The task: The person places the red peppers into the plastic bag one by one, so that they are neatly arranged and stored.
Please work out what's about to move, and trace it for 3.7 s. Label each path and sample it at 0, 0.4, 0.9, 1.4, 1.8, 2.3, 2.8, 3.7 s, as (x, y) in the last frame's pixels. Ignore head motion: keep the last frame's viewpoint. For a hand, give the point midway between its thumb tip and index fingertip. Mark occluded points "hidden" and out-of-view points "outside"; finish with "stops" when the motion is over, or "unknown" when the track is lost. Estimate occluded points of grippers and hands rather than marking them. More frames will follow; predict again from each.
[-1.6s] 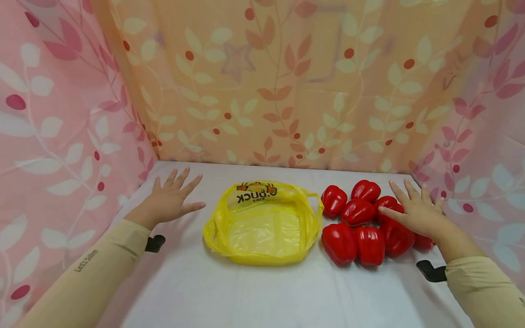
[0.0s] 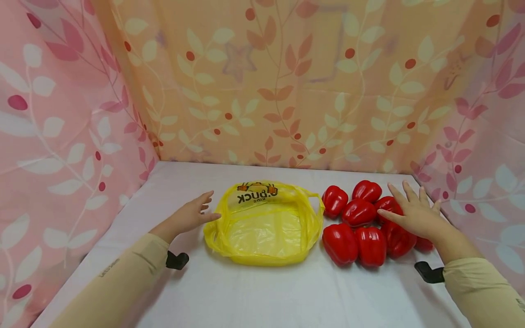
red bell pepper: (423, 244) (423, 244) (423, 244) (423, 244) (423, 244) (423, 244) (423, 244) (421, 229)
left hand: (215, 204) (219, 209) (218, 215) stops

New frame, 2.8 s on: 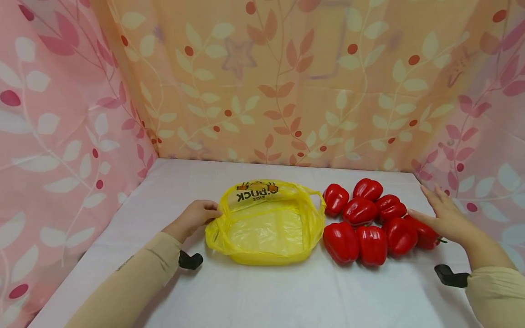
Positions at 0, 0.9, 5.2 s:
right hand: (418, 201) (427, 222) unknown

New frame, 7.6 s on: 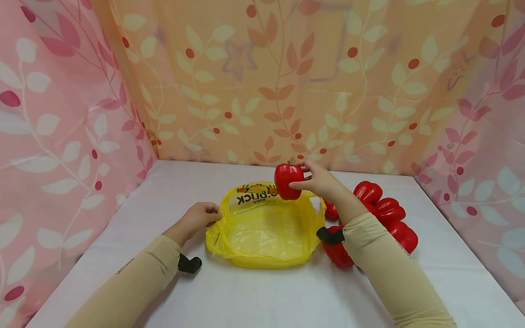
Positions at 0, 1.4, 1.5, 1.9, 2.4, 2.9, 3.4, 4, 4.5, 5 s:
red bell pepper: (289, 181) (246, 211) (245, 212) (243, 211) stops
right hand: (291, 176) (247, 205) (246, 206) (244, 206) (245, 204) (245, 202) (247, 202) (256, 194) (278, 178) (312, 170)

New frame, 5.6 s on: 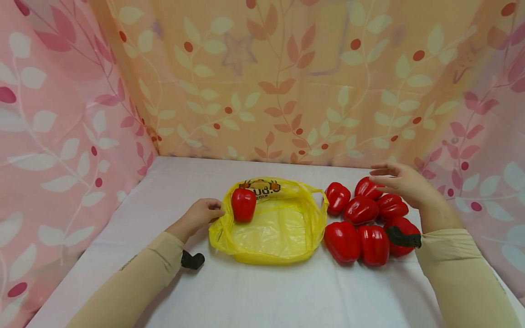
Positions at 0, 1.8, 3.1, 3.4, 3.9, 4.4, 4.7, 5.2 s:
red bell pepper: (401, 235) (401, 236) (409, 224) (404, 209) (367, 188) (327, 183) (305, 186) (280, 193)
right hand: (371, 173) (407, 232) (415, 221) (410, 206) (371, 182) (329, 179) (306, 181) (279, 188)

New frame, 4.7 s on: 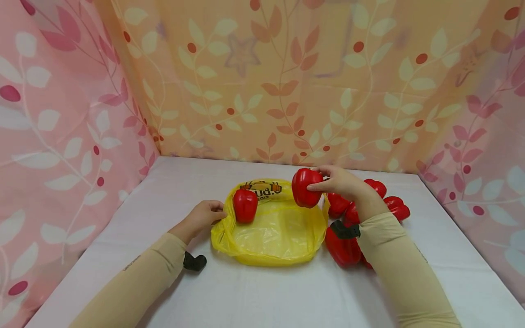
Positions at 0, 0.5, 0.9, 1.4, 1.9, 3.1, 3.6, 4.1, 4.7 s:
red bell pepper: (307, 188) (281, 194) (272, 200) (270, 204) stops
right hand: (308, 182) (281, 189) (271, 195) (269, 198) (267, 198) (271, 193) (289, 178) (332, 167) (380, 179)

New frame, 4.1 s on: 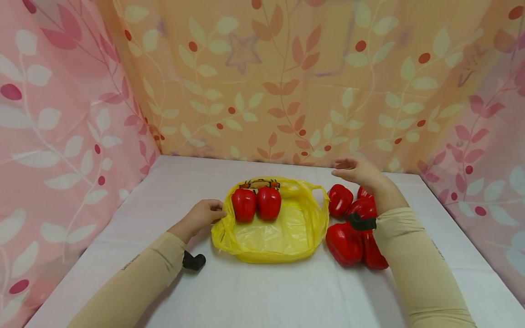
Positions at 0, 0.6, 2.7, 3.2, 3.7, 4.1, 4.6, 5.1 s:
right hand: (333, 167) (382, 179) unknown

